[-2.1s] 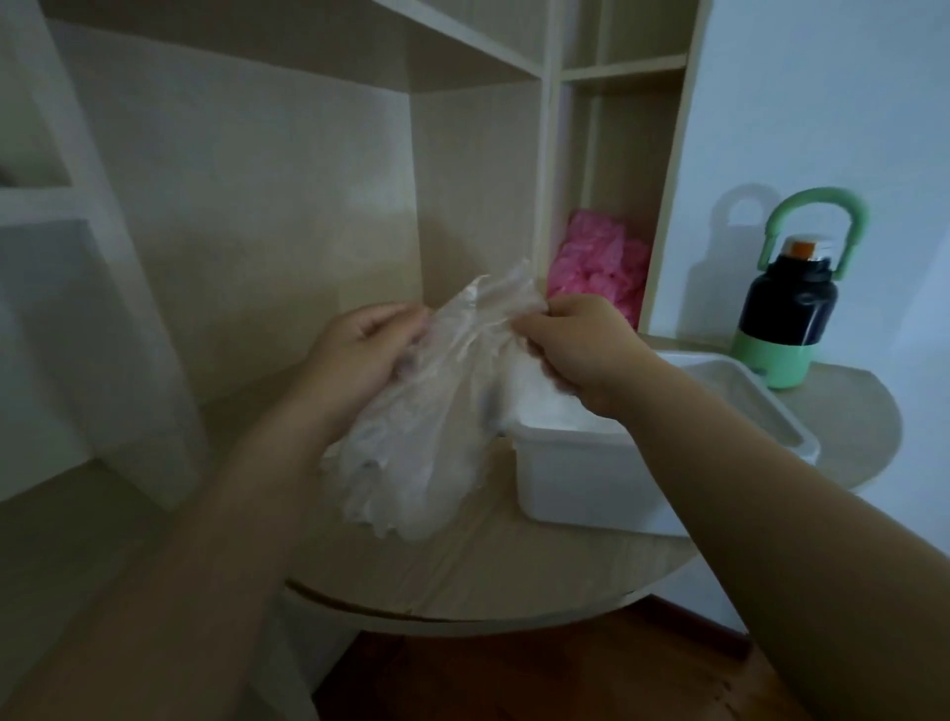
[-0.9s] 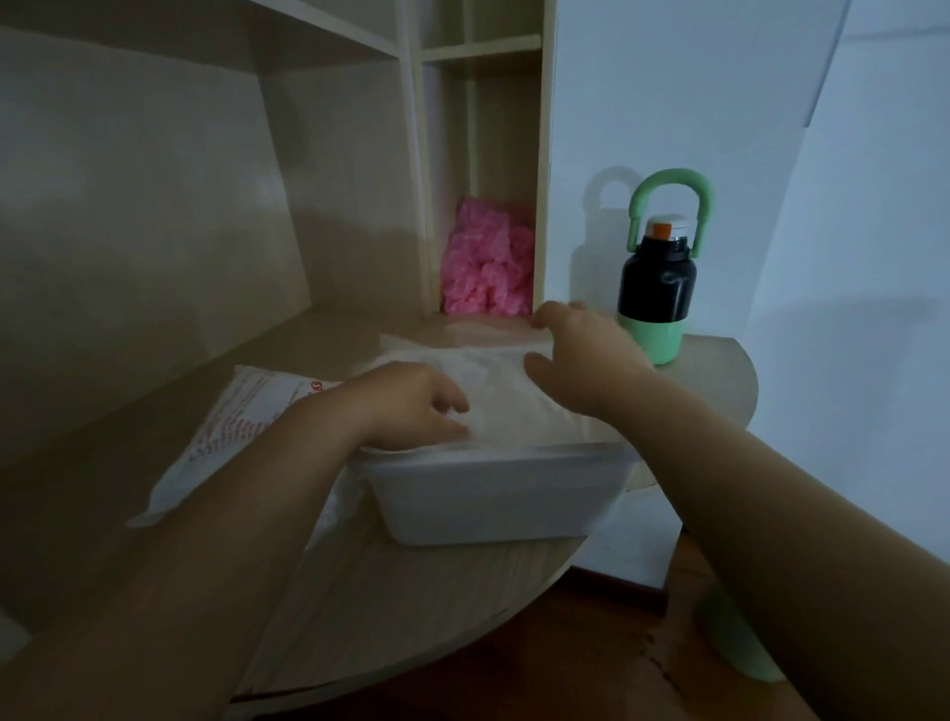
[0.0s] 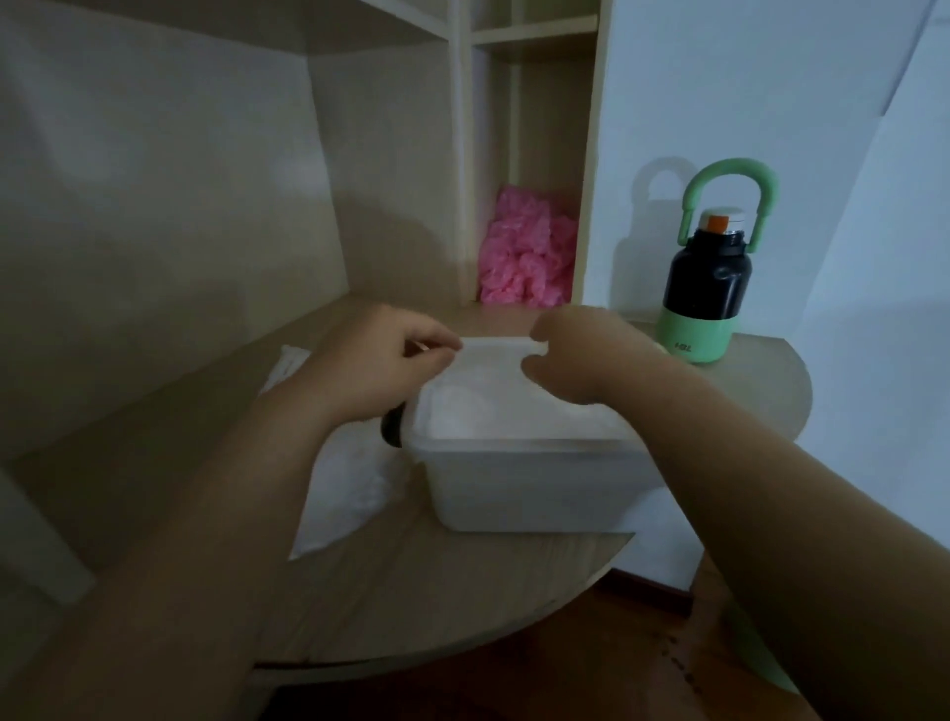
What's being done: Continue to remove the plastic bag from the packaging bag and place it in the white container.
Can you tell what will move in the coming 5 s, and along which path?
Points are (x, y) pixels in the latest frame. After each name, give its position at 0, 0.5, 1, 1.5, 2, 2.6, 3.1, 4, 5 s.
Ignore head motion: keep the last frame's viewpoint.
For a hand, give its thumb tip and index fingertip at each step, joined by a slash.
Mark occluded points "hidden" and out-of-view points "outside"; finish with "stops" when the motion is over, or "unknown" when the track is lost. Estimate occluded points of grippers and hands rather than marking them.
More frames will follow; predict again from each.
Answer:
clear plastic bag: hidden hidden hidden hidden hidden hidden (309, 500) (252, 446) (524, 327)
left hand: (452, 348)/(465, 341) (336, 529)/(345, 512) (322, 525)/(308, 524) (303, 527)/(317, 526) (309, 522)/(316, 519) (283, 520)/(293, 516) (303, 526)/(319, 523) (277, 327)/(294, 348) (469, 246)/(452, 200)
right hand: (519, 353)/(523, 333) (326, 506)/(330, 451) (353, 520)/(357, 464) (359, 522)/(352, 464) (337, 534)/(330, 491) (319, 549)/(321, 487) (305, 542)/(304, 530) (282, 378)/(284, 274) (598, 309)/(606, 321)

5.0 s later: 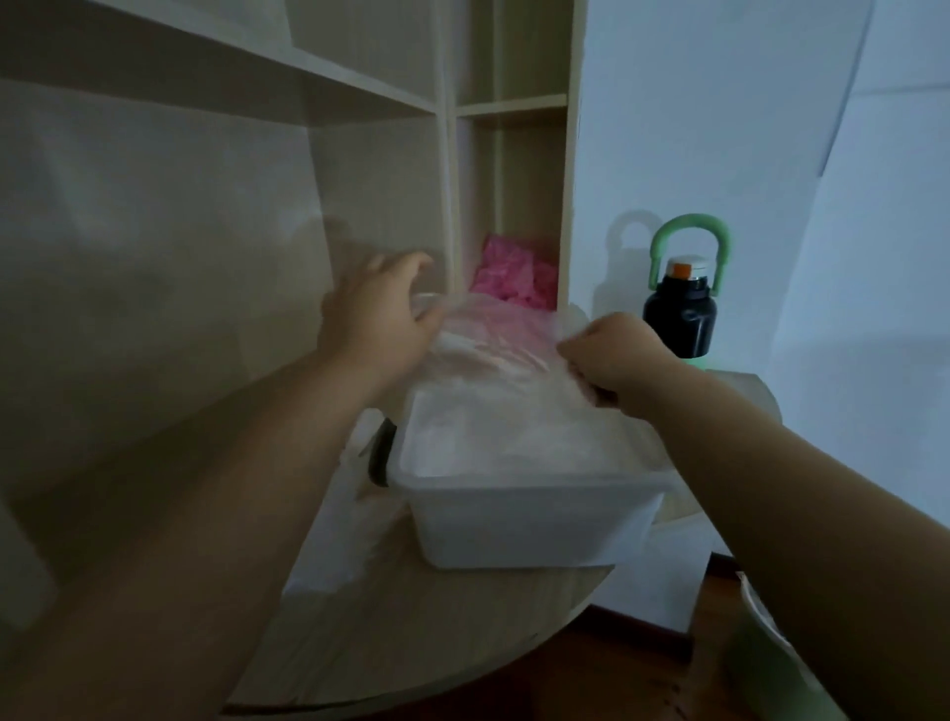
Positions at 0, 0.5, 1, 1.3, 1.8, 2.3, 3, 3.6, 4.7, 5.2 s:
clear plastic bag: (497, 372) (541, 431) (523, 445) (451, 449) hidden hidden hidden hidden hidden hidden
clear plastic bag: hidden hidden hidden hidden hidden (279, 533) (235, 504) (392, 444) (527, 436) (492, 441)
left hand: (445, 300)/(430, 260) (511, 438)/(498, 434) (497, 455)/(503, 424) (413, 397)/(420, 379) (309, 574)/(319, 568) (245, 510)/(245, 513) (262, 367)/(260, 378) (386, 328)/(406, 341) (519, 470)/(518, 426) (466, 384)/(467, 365)
right hand: (565, 354)/(571, 365) (580, 374)/(594, 341) (539, 453)/(539, 410) (452, 376)/(452, 354) (343, 560)/(337, 504) (309, 586)/(320, 531) (244, 413)/(266, 393) (414, 317)/(418, 339) (534, 456)/(532, 408) (499, 389)/(506, 374)

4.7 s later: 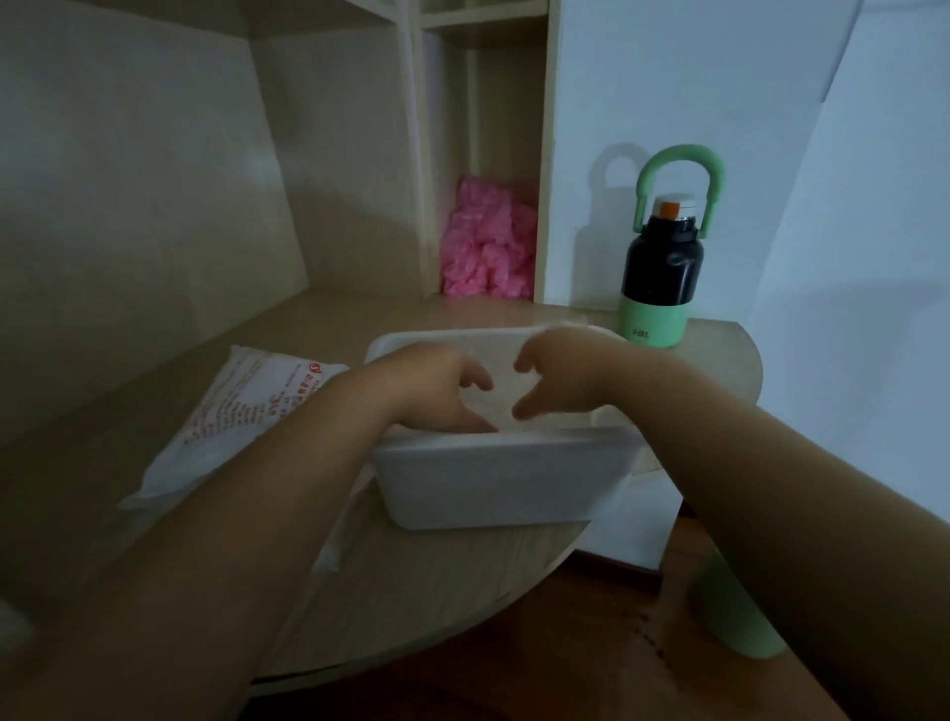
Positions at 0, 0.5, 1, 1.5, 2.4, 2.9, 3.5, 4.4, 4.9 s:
clear plastic bag: (502, 389) (464, 396) hidden hidden hidden hidden hidden hidden hidden
clear plastic bag: hidden hidden hidden hidden (247, 488) (162, 449) (310, 386) (504, 390) (451, 395)
left hand: (494, 426)/(493, 380) (432, 334)/(434, 313) (293, 542)/(302, 527) (261, 539)/(266, 550) (197, 503)/(207, 500) (142, 379)/(141, 395) (286, 281)/(296, 298) (482, 421)/(484, 412) (431, 342)/(440, 343)
right hand: (510, 411)/(509, 360) (471, 340)/(479, 323) (288, 511)/(284, 461) (321, 528)/(317, 476) (237, 580)/(240, 525) (163, 425)/(180, 283) (403, 281)/(412, 314) (516, 427)/(506, 369) (456, 338)/(464, 314)

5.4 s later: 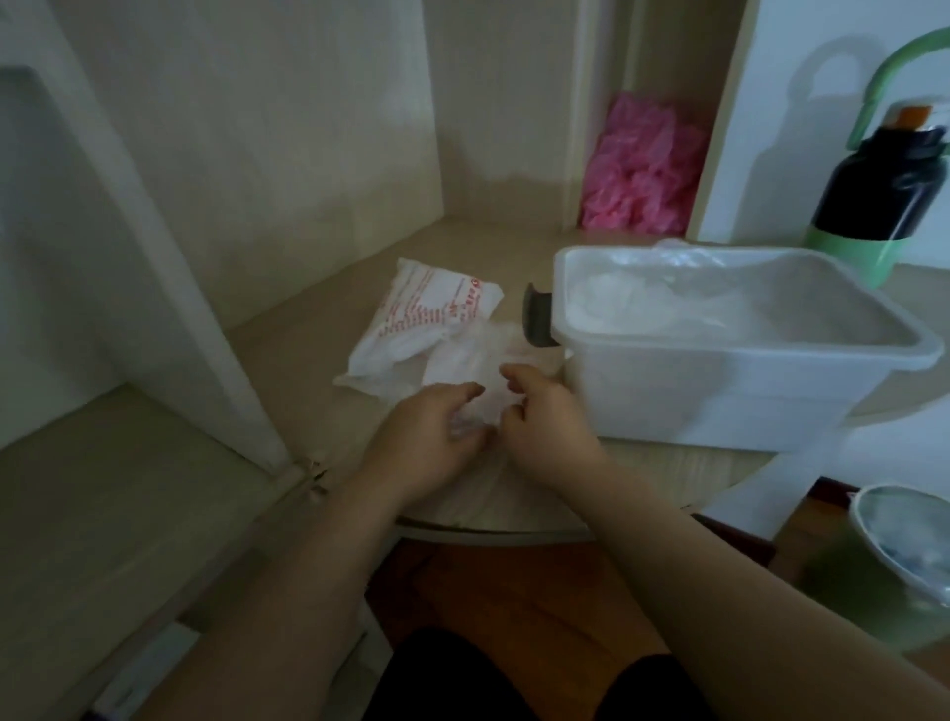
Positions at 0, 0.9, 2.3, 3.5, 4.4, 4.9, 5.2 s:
clear plastic bag: hidden (469, 390) (451, 290) (718, 256) (698, 295) (705, 298) hidden
left hand: (493, 416)/(485, 374) (459, 403)/(463, 405) (480, 187)/(451, 160) (666, 295)/(660, 301) (656, 330)/(655, 333) (484, 329)/(492, 306) (485, 430)/(484, 422)
right hand: (502, 397)/(494, 355) (493, 424)/(488, 385) (482, 188)/(480, 192) (799, 269)/(800, 298) (706, 331)/(701, 278) (494, 324)/(479, 311) (501, 422)/(495, 371)

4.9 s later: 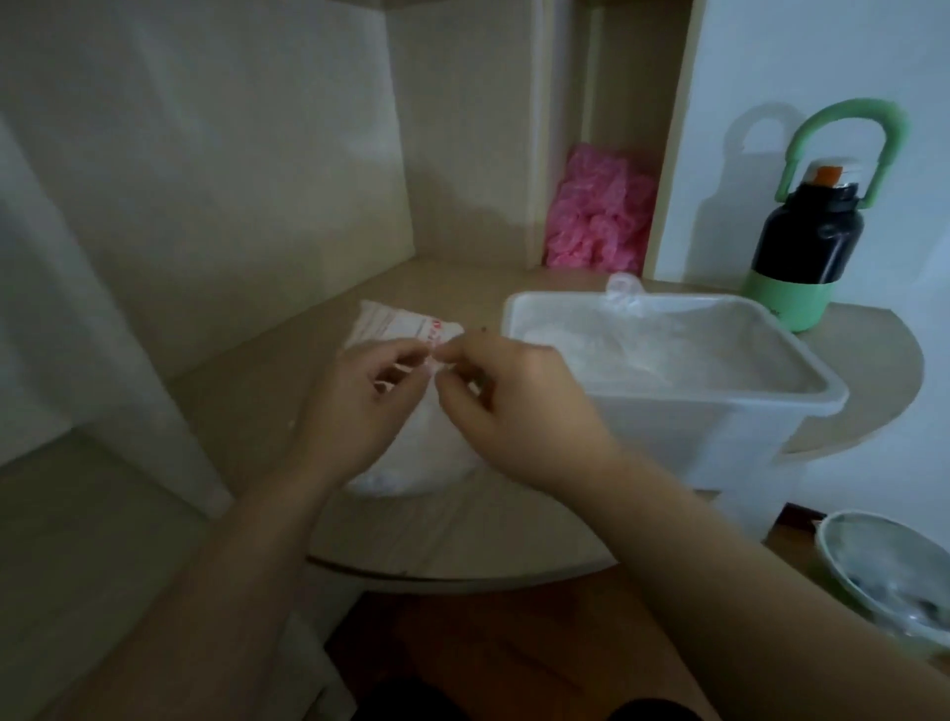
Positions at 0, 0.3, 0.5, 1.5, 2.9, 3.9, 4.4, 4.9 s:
clear plastic bag: hidden hidden (427, 426) (358, 370) (651, 323) (555, 353) hidden hidden
stack of clear plastic bags: (423, 453) (423, 453) (423, 453) (423, 453) (423, 453) (423, 453) (392, 495) (441, 470)
left hand: (434, 374)/(442, 352) (441, 471)/(441, 463) (424, 462)/(420, 460) (302, 310)/(313, 323) (626, 309)/(616, 299) (500, 295)/(510, 278) (436, 569)/(434, 485) (429, 448)/(435, 437)
right hand: (436, 374)/(424, 359) (456, 463)/(452, 412) (450, 481)/(449, 411) (407, 437)/(399, 388) (747, 302)/(740, 311) (568, 290)/(564, 266) (436, 500)/(425, 458) (472, 455)/(459, 427)

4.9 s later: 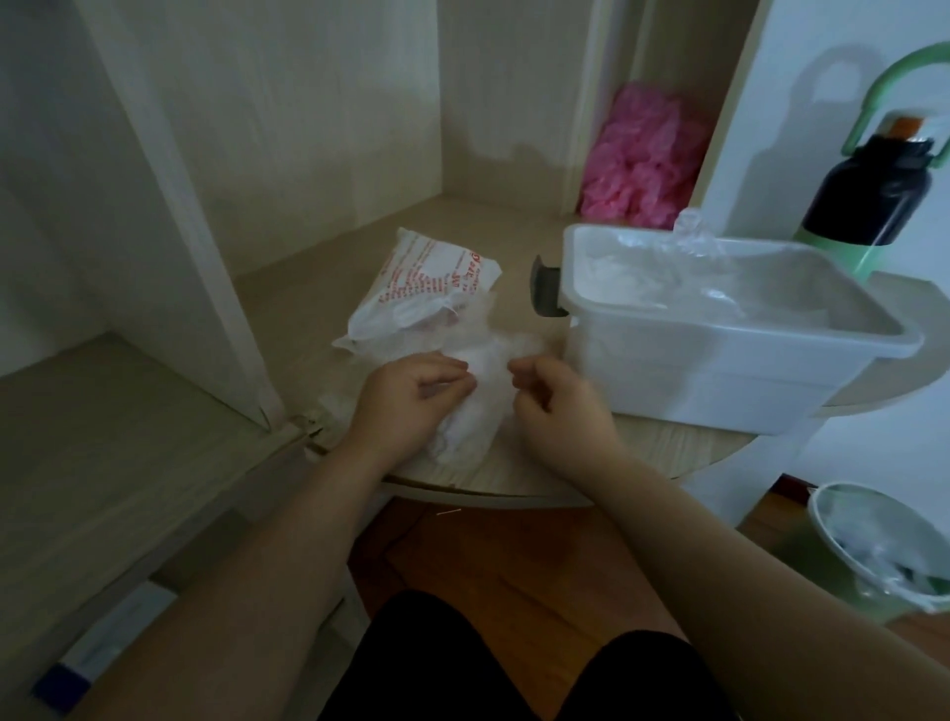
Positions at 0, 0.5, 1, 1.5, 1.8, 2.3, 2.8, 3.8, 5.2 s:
clear plastic bag: hidden (425, 337) (454, 271) (479, 244) (525, 221) (716, 216) (771, 256) (792, 287) hidden
left hand: (473, 374)/(478, 365) (390, 301)/(406, 311) (438, 195)/(449, 206) (453, 196)/(446, 219) (425, 212)/(428, 225) (657, 246)/(633, 151) (682, 180)/(683, 163) (540, 242)/(552, 227) (370, 241)/(394, 248)
right hand: (517, 384)/(504, 356) (451, 417)/(461, 407) (478, 209)/(488, 197) (517, 195)/(538, 223) (636, 171)/(630, 206) (745, 167)/(728, 217) (838, 253)/(847, 251) (609, 238)/(597, 221) (440, 293)/(505, 208)

